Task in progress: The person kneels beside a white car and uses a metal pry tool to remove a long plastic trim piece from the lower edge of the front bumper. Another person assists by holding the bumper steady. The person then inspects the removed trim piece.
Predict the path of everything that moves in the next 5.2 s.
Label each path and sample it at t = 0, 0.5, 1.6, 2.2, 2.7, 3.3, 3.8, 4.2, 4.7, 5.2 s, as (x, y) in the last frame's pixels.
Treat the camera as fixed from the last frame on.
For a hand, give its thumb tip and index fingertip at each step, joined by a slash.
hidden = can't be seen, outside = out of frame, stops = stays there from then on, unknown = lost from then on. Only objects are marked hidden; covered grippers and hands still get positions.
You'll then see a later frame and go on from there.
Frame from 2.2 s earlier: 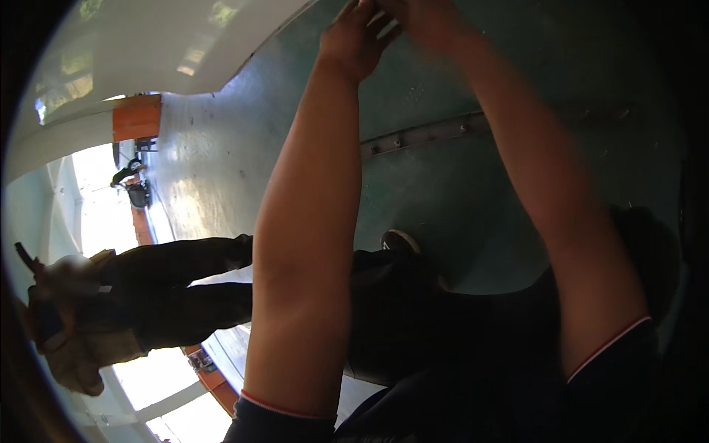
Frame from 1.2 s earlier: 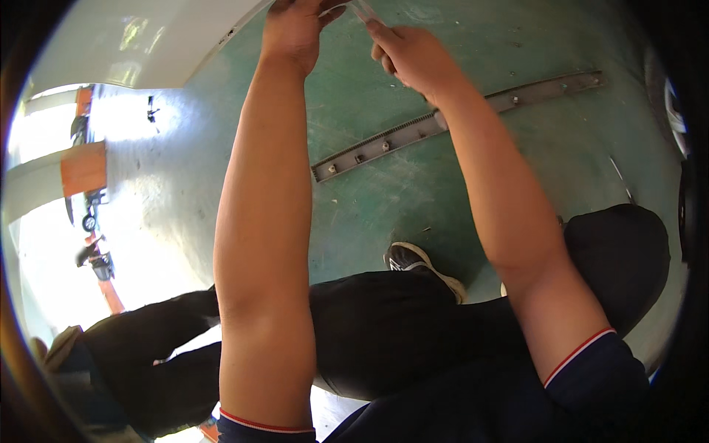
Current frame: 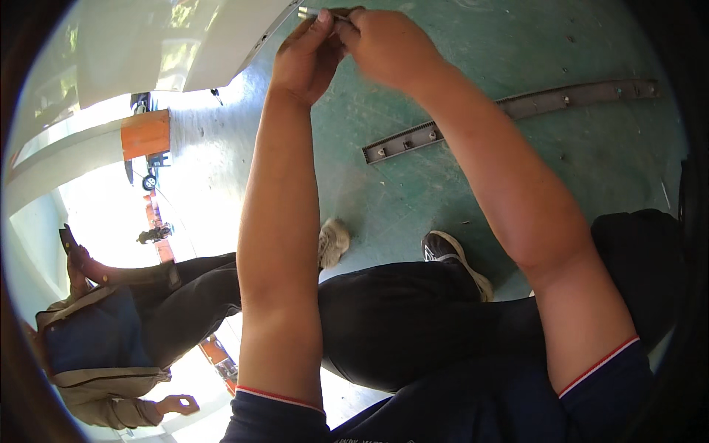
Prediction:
metal pry tool: (338, 19) hidden hidden outside outside (335, 4) (351, 24) (358, 24) (364, 10) (341, 13)
left hand: (321, 11)/(353, 11) outside (282, 30)/(312, 19) (288, 8)/outside (286, 11)/outside (291, 17)/(296, 5) (289, 19)/(298, 5) (274, 11)/(283, 2) (276, 13)/(280, 5) (283, 12)/(291, 5)
right hand: (344, 26)/(349, 30) (346, 22)/(355, 26) (309, 14)/(345, 20) (320, 10)/(360, 0) (315, 5)/outside (322, 20)/(362, 16) (314, 25)/(345, 30) (325, 29)/(325, 14) (346, 4)/(335, 1) (327, 20)/(325, 8)

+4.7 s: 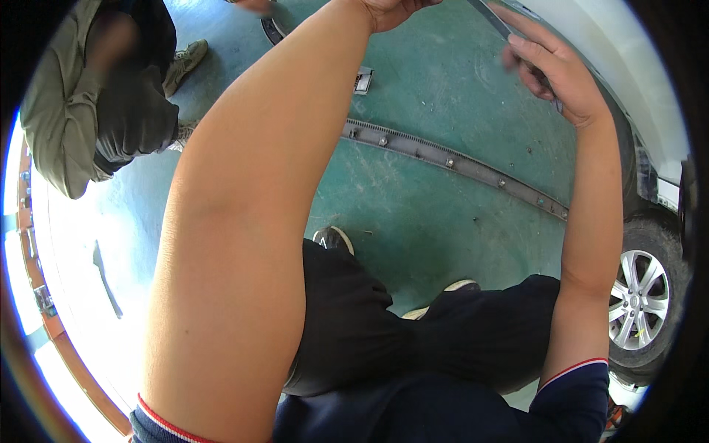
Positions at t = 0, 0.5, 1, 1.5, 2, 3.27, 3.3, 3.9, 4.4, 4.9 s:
metal pry tool: (518, 47) (495, 26) (500, 30) (492, 22) (484, 36) (471, 58) (471, 58) (476, 58) (471, 62) (471, 62)
right hand: (526, 38)/(502, 19) (494, 22)/(479, 8) (504, 34)/(490, 17) (496, 26)/(482, 13) (491, 45)/(477, 30) (479, 68)/(466, 52) (479, 69)/(466, 52) (482, 68)/(471, 50) (478, 71)/(467, 54) (478, 73)/(466, 58)

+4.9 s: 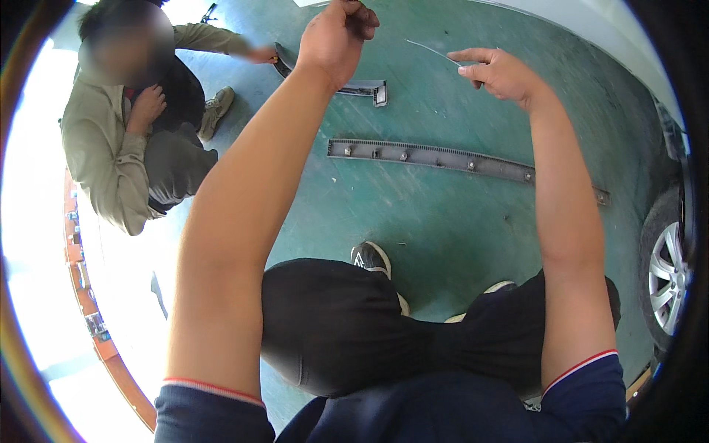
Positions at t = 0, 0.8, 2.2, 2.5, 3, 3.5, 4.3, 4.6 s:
metal pry tool: (456, 63) (467, 83) (491, 134) (495, 143) (473, 43) (465, 31) (447, 81) (422, 170)
left hand: (350, 5)/(362, 9) outside outside outside (382, 11)/(367, 24) outside (398, 42)/(422, 47) (388, 140)/(408, 146)
right hand: (464, 73)/(452, 59) (472, 90)/(462, 77) (493, 140)/(486, 128) (492, 146)/(488, 137) (476, 63)/(479, 39) (465, 44)/(466, 24) (452, 90)/(446, 75) (428, 181)/(425, 177)

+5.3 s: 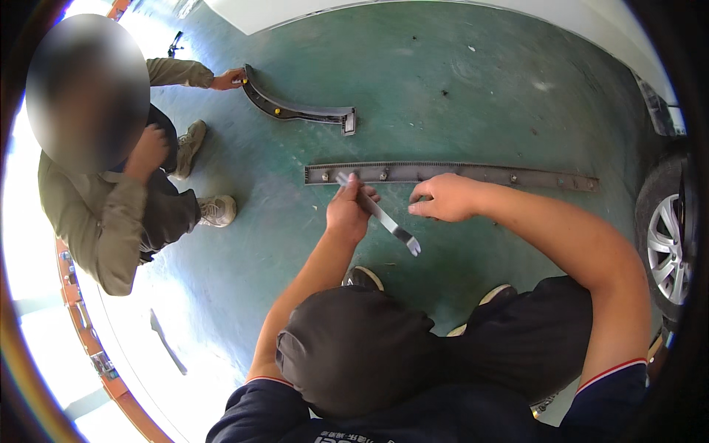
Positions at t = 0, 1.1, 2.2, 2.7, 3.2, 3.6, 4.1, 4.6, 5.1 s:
metal pry tool: (381, 216) (363, 49) (360, 52) (357, 62) (363, 65) (369, 54) (373, 55) (370, 45) (395, 43)
left hand: (348, 176)/(360, 183) outside (340, 2)/outside outside (349, 0)/outside outside outside outside (331, 2)/(345, 6)
right hand: (414, 210)/(414, 198) (406, 48)/(401, 27) (399, 51)/(393, 30) (397, 60)/(395, 36) (410, 67)/(404, 43) (408, 56)/(403, 33) (417, 54)/(407, 33) (412, 48)/(403, 33) (430, 50)/(416, 32)

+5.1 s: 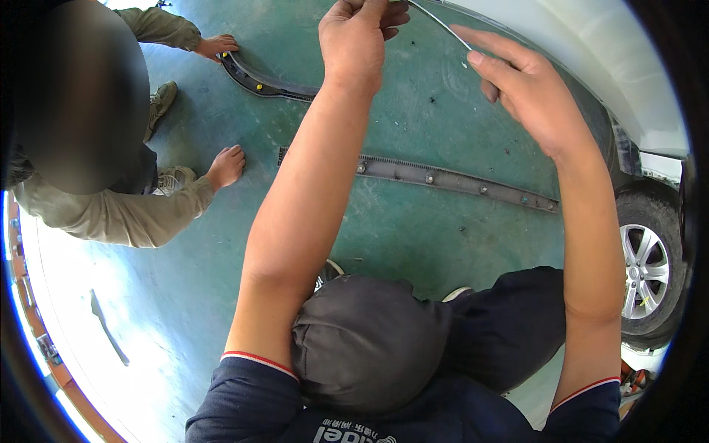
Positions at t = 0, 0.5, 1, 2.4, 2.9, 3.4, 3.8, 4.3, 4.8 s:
metal pry tool: (465, 45) (456, 39) (373, 25) (259, 180) (374, 200) hidden hidden hidden hidden
left hand: outside outside (317, 7)/(322, 14) (262, 186)/(257, 185) (401, 127)/(396, 126) (514, 264)/(516, 239) (523, 290)/(526, 262) (489, 354)/(494, 320) (494, 340)/(492, 291)
right hand: (476, 60)/(459, 40) (470, 53)/(449, 36) (387, 42)/(370, 25) (467, 181)/(461, 174) (551, 84)/(544, 85) (592, 90)/(585, 87) (585, 83)/(578, 83) (504, 116)/(503, 130) (426, 186)/(424, 162)

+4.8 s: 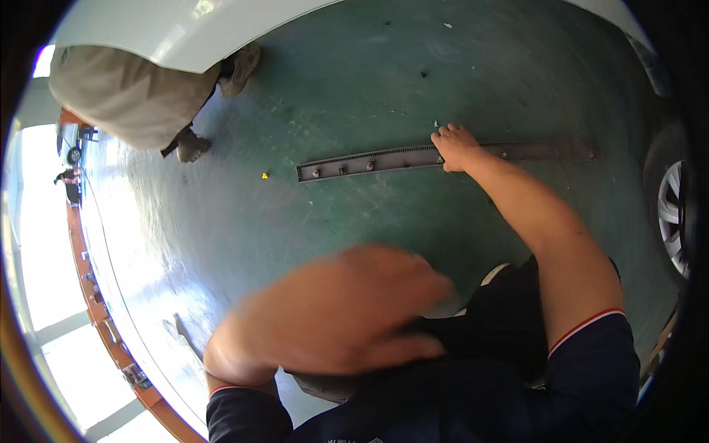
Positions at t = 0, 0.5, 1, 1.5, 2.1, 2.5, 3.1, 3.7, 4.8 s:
long gray plastic trim strip: (443, 155) (356, 193) (318, 212) (330, 214) (356, 223) (376, 189) (346, 230) (282, 275) (259, 299)
green plastic clip: hidden hidden hidden hidden hidden (395, 167) (342, 229) (266, 287) (272, 311)
left hand: (430, 347)/(435, 292) (324, 201)/(344, 191) (257, 216)/(284, 205) (268, 217)/(297, 206) (241, 236)/(269, 218) (226, 262)/(254, 251) (209, 317)/(224, 298) (199, 395)/(181, 354) (200, 329)/(208, 308)
right hand: (447, 163)/(439, 138) (381, 186)/(377, 180) (327, 221)/(318, 217) (341, 221)/(336, 217) (408, 137)/(395, 119) (525, 112)/(511, 106) (496, 138)/(457, 93) (460, 138)/(452, 121) (464, 304)/(449, 297)

